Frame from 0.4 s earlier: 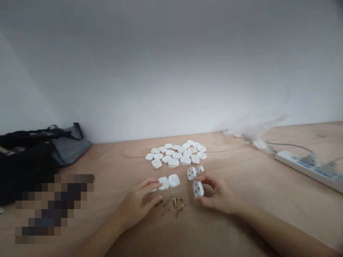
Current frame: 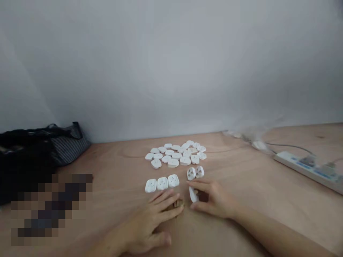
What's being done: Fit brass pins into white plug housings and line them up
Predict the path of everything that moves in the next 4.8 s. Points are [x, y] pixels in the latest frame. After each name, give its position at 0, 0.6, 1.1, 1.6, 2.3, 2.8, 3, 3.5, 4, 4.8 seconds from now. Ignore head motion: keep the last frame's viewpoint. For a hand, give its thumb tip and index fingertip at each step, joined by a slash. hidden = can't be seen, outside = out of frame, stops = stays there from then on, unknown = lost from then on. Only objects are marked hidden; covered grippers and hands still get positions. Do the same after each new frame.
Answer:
white plug housing: [193, 194] [195, 198] [198, 194] [193, 176] [185, 180] stops
white plug housing: [191, 173] [191, 173] [191, 173] [191, 174] [191, 174] [195, 171] [199, 187] [203, 194] [198, 172] [196, 177]
left hand: [175, 245]/[186, 207] [182, 233]/[187, 199] [177, 217]/[182, 199] [169, 199]/[172, 187] [171, 201]/[173, 184] [170, 201]/[173, 183] [169, 201]/[173, 182] [168, 200]/[171, 183] [167, 200]/[170, 182] [168, 199]/[169, 182]
right hand: [194, 207]/[187, 186] [197, 214]/[199, 199] [199, 207]/[197, 189] [194, 183]/[194, 174] [191, 184]/[188, 169] [196, 180]/[193, 166] [200, 195]/[193, 178] [209, 205]/[200, 187] [201, 176]/[197, 168] [199, 181]/[198, 169]

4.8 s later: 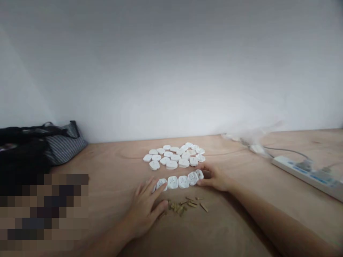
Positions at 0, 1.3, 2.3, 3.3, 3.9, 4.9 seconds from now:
white plug housing: [149, 186] [149, 186] [149, 186] [149, 186] [149, 186] [183, 204]
white plug housing: [199, 175] [212, 182] [206, 177] stops
bunch of brass pins: [184, 206] [184, 206] [185, 204] [177, 209] stops
left hand: [166, 202]/[167, 184] [164, 200]/[166, 182] [183, 256]/[190, 210] [165, 209]/[163, 183] [157, 196]/[157, 176] [176, 205]/[175, 185]
right hand: [198, 184]/[198, 172] [210, 190]/[206, 174] [212, 249]/[191, 202] [204, 207]/[200, 178] [204, 228]/[191, 193] [181, 218]/[178, 193]

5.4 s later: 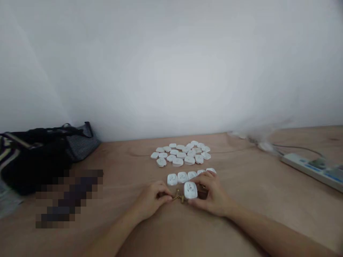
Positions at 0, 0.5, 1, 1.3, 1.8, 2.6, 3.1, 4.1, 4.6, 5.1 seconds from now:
left hand: [170, 197]/[173, 198] [182, 187]/[184, 188] [186, 190]/[188, 192] [172, 190]/[175, 189] [172, 195]/[180, 196] [176, 186]/[181, 185] [184, 190]/[189, 190] [185, 190]/[191, 190] [186, 197]/[189, 184] [190, 204]/[190, 185]
right hand: [191, 202]/[190, 185] [190, 205]/[190, 188] [189, 205]/[191, 187] [190, 202]/[193, 187] [190, 205]/[192, 188] [191, 210]/[187, 189] [191, 211]/[186, 188] [189, 212]/[185, 187] [189, 211]/[186, 186] [194, 215]/[193, 183]

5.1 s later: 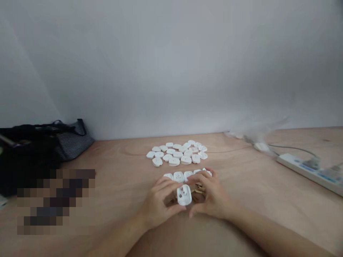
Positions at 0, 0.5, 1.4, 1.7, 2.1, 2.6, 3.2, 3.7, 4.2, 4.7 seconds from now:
white plug housing: [184, 195] [178, 192] [177, 193] [177, 194] [179, 195] [180, 197] [158, 175] [155, 180] stops
white plug housing: [168, 177] [168, 177] [168, 177] [168, 177] [168, 177] [168, 177] [168, 177] [168, 177] [168, 177] [181, 189]
left hand: [185, 207]/[185, 186] [176, 200]/[177, 185] [174, 200]/[178, 185] [176, 201]/[179, 186] [179, 203]/[181, 188] [182, 205]/[182, 189] [160, 182]/[159, 170] [155, 187]/[157, 176] [162, 191]/[164, 169] [181, 197]/[183, 179]
right hand: [189, 218]/[188, 185] [194, 197]/[196, 196] [198, 186]/[189, 186] [195, 187]/[193, 191] [192, 191]/[189, 193] [190, 194]/[184, 196] [196, 191]/[191, 177] [196, 191]/[191, 180] [196, 192]/[191, 182] [190, 203]/[187, 183]

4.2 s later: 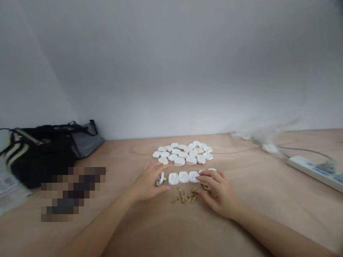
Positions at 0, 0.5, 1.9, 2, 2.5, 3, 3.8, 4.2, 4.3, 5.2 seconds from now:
white plug housing: [173, 178] [187, 185] [193, 193] [193, 193] [193, 194] [195, 190] [192, 197] [192, 198] [192, 198] [189, 194]
left hand: [168, 188]/[170, 167] [187, 195]/[189, 177] [183, 193]/[188, 192] [183, 193]/[189, 193] [187, 196]/[193, 198] [179, 200]/[181, 195] [185, 191]/[190, 190] [187, 192]/[192, 192] [188, 195]/[193, 193] [188, 205]/[190, 186]
right hand: [201, 190]/[196, 180] [196, 201]/[192, 181] [194, 205]/[190, 186] [194, 206]/[190, 186] [194, 207]/[190, 186] [196, 202]/[194, 180] [193, 214]/[188, 186] [193, 216]/[190, 182] [193, 215]/[190, 180] [205, 184]/[206, 186]

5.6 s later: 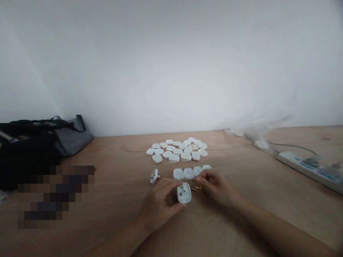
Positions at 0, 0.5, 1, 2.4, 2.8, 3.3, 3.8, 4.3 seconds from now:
white plug housing: [184, 193] [184, 192] [185, 191] [164, 175] stops
white plug housing: [178, 173] [178, 173] [178, 173] [178, 173] [178, 173] [190, 181] [191, 188] [190, 193]
left hand: [184, 204]/[185, 184] [187, 201]/[184, 184] [189, 201]/[185, 184] [158, 183]/[159, 163] [167, 188]/[168, 188] [177, 194]/[180, 197] [171, 191]/[176, 193] [175, 199]/[187, 197]
right hand: [197, 178]/[199, 186] [189, 184]/[193, 194] [187, 187]/[186, 184] [161, 183]/[163, 169] [177, 184]/[175, 169] [188, 191]/[191, 175] [191, 202]/[188, 182] [189, 209]/[185, 187]

